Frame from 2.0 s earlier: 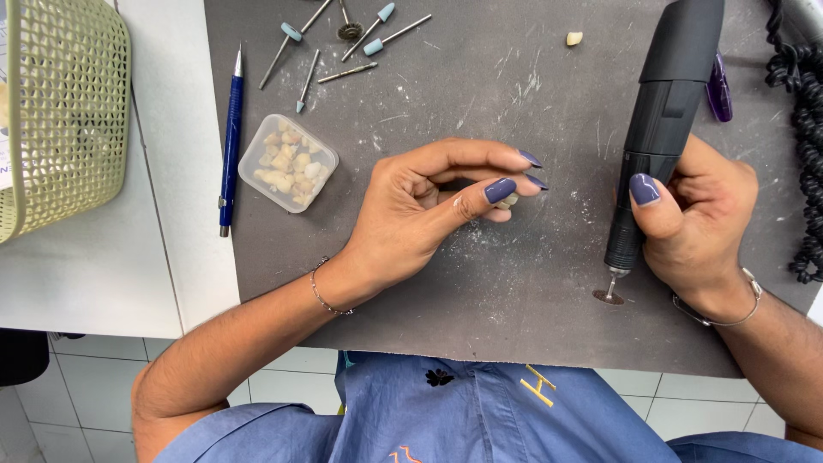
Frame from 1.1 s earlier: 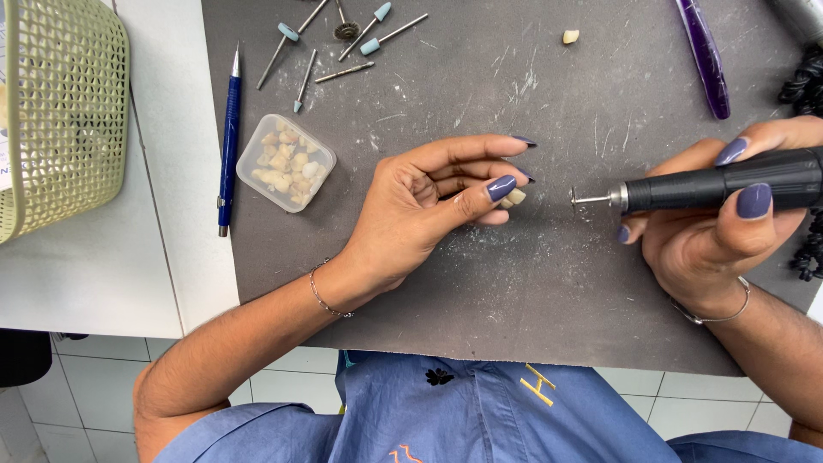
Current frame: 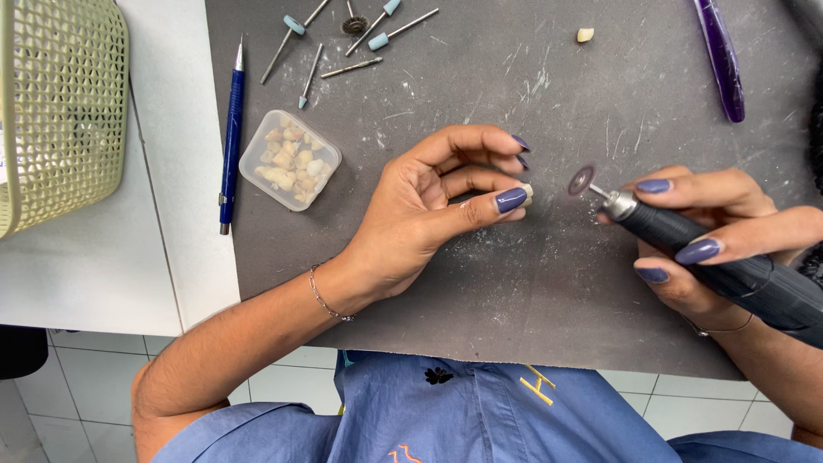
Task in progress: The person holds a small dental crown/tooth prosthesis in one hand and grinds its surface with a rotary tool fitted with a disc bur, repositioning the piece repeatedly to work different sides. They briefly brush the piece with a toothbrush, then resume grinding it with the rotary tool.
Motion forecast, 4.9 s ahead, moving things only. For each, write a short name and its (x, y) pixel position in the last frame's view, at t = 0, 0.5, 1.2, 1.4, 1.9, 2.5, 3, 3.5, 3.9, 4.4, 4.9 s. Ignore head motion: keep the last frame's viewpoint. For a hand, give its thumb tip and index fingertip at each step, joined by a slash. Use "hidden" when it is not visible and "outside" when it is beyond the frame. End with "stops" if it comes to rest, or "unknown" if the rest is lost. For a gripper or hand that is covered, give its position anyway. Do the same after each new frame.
black rotary tool with disc bur: (727, 270) (660, 210) (578, 143) (568, 148) (546, 100) (547, 88) (544, 55) (541, 24) (530, 11) (513, 12) (513, 46)
ivory dental crown piece: (526, 194) (562, 184) (515, 129) (507, 132) (484, 97) (487, 72) (466, 28) (455, 4) (447, 9) (442, 16) (447, 30)
left hand: (502, 204)/(510, 146) (547, 190)/(551, 150) (505, 134)/(506, 104) (497, 134)/(498, 104) (475, 102)/(474, 77) (481, 77)/(479, 50) (452, 40)/(450, 10) (442, 12)/outside (434, 16)/outside (430, 26)/outside (437, 35)/(436, 9)
right hand: (631, 266)/(689, 233) (617, 225)/(626, 208) (549, 162)/(553, 152) (539, 160)/(543, 150) (521, 108)/(526, 86) (519, 103)/(528, 74) (508, 65)/(519, 35) (505, 36)/(516, 4) (500, 35)/(496, 25) (486, 33)/(489, 9) (485, 61)/(494, 33)

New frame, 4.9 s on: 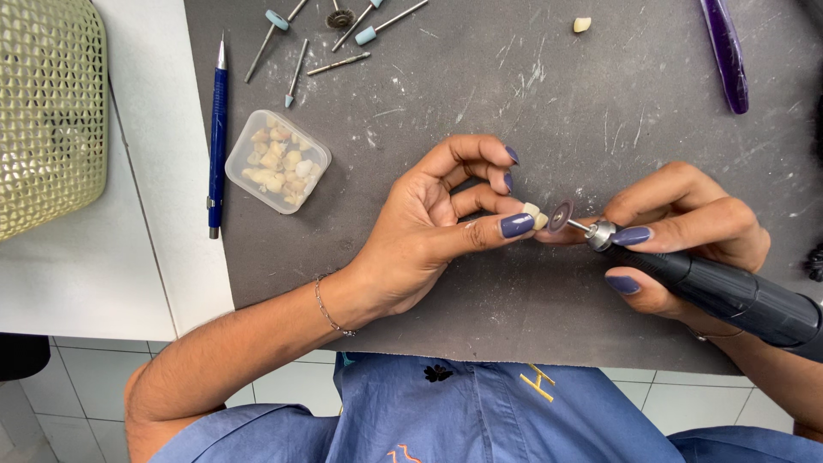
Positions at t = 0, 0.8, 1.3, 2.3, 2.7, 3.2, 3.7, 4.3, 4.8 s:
black rotary tool with disc bur: (710, 286) (682, 281) (683, 279) (728, 290) (732, 290) (725, 288) (725, 287) (734, 287) (743, 288)
ivory dental crown piece: (535, 216) (532, 218) (535, 216) (557, 215) (558, 214) (553, 214) (550, 213) (558, 212) (565, 212)
left hand: (512, 229)/(507, 161) (512, 233)/(505, 171) (516, 231)/(508, 171) (536, 230)/(523, 167) (535, 231)/(523, 168) (532, 233)/(517, 174) (531, 231)/(515, 175) (534, 231)/(520, 172) (538, 230)/(524, 171)
right hand: (615, 281)/(651, 235) (593, 269)/(627, 227) (592, 268)/(627, 226) (625, 276)/(661, 229) (628, 273)/(664, 230) (620, 275)/(650, 226) (619, 277)/(651, 229) (634, 277)/(663, 227) (643, 274)/(674, 231)

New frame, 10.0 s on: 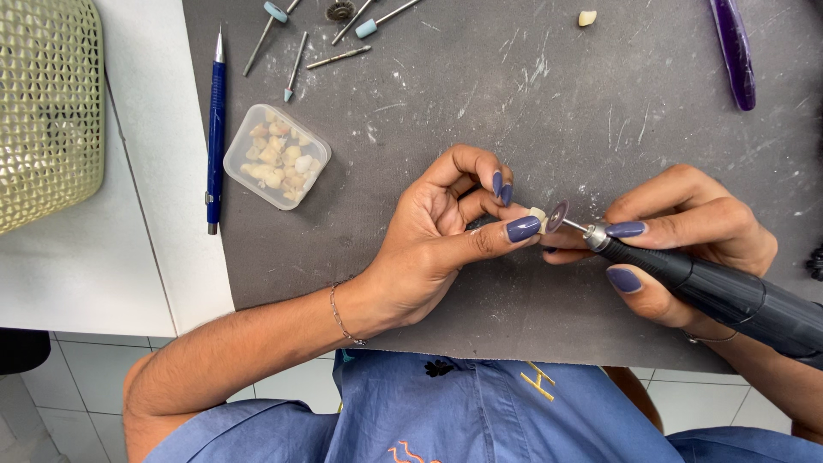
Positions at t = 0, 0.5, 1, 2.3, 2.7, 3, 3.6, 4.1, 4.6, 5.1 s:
black rotary tool with disc bur: (709, 284) (711, 280) (715, 285) (729, 258) (737, 259) (729, 264) (711, 276) (703, 274) (712, 285) (711, 287)
ivory dental crown piece: (539, 219) (540, 221) (541, 221) (535, 208) (541, 207) (541, 199) (543, 201) (544, 204) (541, 214) (542, 212)
left hand: (517, 235)/(498, 190) (515, 236)/(496, 191) (517, 236)/(497, 191) (509, 210)/(496, 193) (516, 211)/(501, 186) (516, 207)/(504, 184) (514, 205)/(504, 179) (515, 213)/(503, 170) (514, 213)/(506, 163) (514, 215)/(496, 167)
right hand: (616, 274)/(636, 235) (612, 266)/(638, 226) (629, 271)/(649, 233) (661, 234)/(675, 201) (666, 230)/(681, 196) (650, 246)/(675, 204) (622, 258)/(663, 209) (613, 257)/(656, 206) (617, 269)/(659, 223) (621, 267)/(661, 222)

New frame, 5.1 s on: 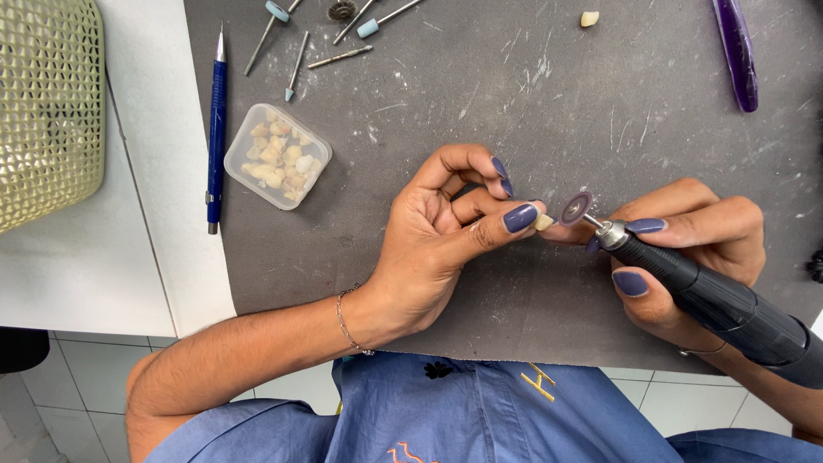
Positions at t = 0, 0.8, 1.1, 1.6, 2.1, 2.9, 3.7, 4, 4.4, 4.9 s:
black rotary tool with disc bur: (706, 295) (706, 291) (716, 287) (735, 287) (768, 282) outside outside outside outside outside
ivory dental crown piece: (541, 220) (542, 212) (550, 206) (562, 201) (580, 194) (621, 177) (646, 169) (662, 155) (668, 146) (707, 144)
left hand: (514, 223)/(497, 176) (515, 211)/(495, 174) (523, 207)/(499, 169) (533, 204)/(508, 166) (550, 196)/(523, 157) (586, 180)/(554, 143) (610, 170)/(573, 128) (621, 160)/(580, 121) (629, 152)/(587, 113) (667, 147)/(610, 113)
right hand: (618, 274)/(658, 230) (614, 266)/(654, 223) (625, 261)/(667, 219) (640, 265)/(682, 224) (660, 252)/(705, 206) (707, 240)/(764, 190) (733, 230)/(789, 182) (766, 216)/(822, 165) (793, 211)/outside outside

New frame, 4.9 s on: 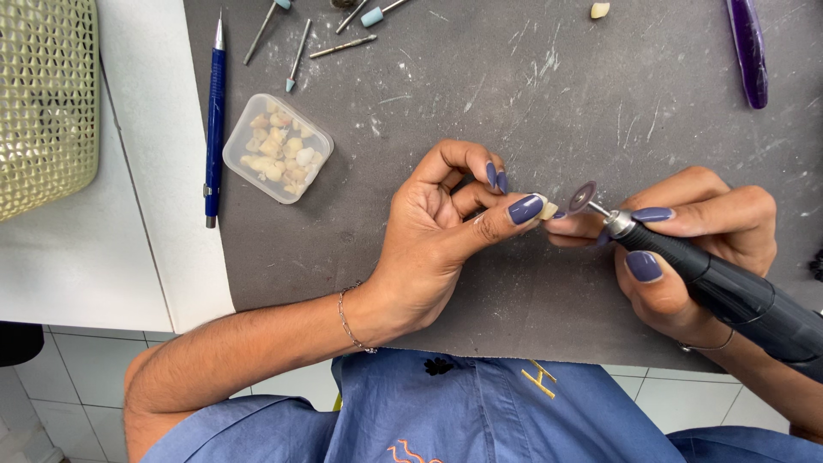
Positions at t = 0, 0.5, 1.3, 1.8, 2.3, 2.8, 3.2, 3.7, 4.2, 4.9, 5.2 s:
black rotary tool with disc bur: (718, 284) (731, 240) (660, 248) (671, 245) (682, 240) (683, 238) (704, 237) (716, 232) (765, 222) (822, 220) outside
ivory dental crown piece: (547, 210) (551, 219) (509, 243) (516, 239) (524, 233) (525, 229) (537, 220) (544, 209) (574, 198) (609, 194) (634, 185)
left hand: (521, 212)/(491, 184) (514, 226)/(492, 184) (485, 244)/(465, 208) (493, 241)/(472, 205) (498, 236)/(476, 203) (499, 234)/(475, 203) (513, 226)/(480, 207) (516, 215)/(473, 197) (539, 209)/(493, 190) (576, 202)/(517, 191) (599, 196)/(535, 183)
right hand: (636, 252)/(672, 217) (646, 236)/(649, 204) (605, 242)/(602, 231) (609, 238)/(604, 221) (617, 232)/(612, 220) (617, 230)/(615, 220) (635, 225)/(631, 210) (645, 222)/(642, 203) (681, 211)/(675, 194) (727, 205)/(719, 186) (753, 199)/(750, 176)

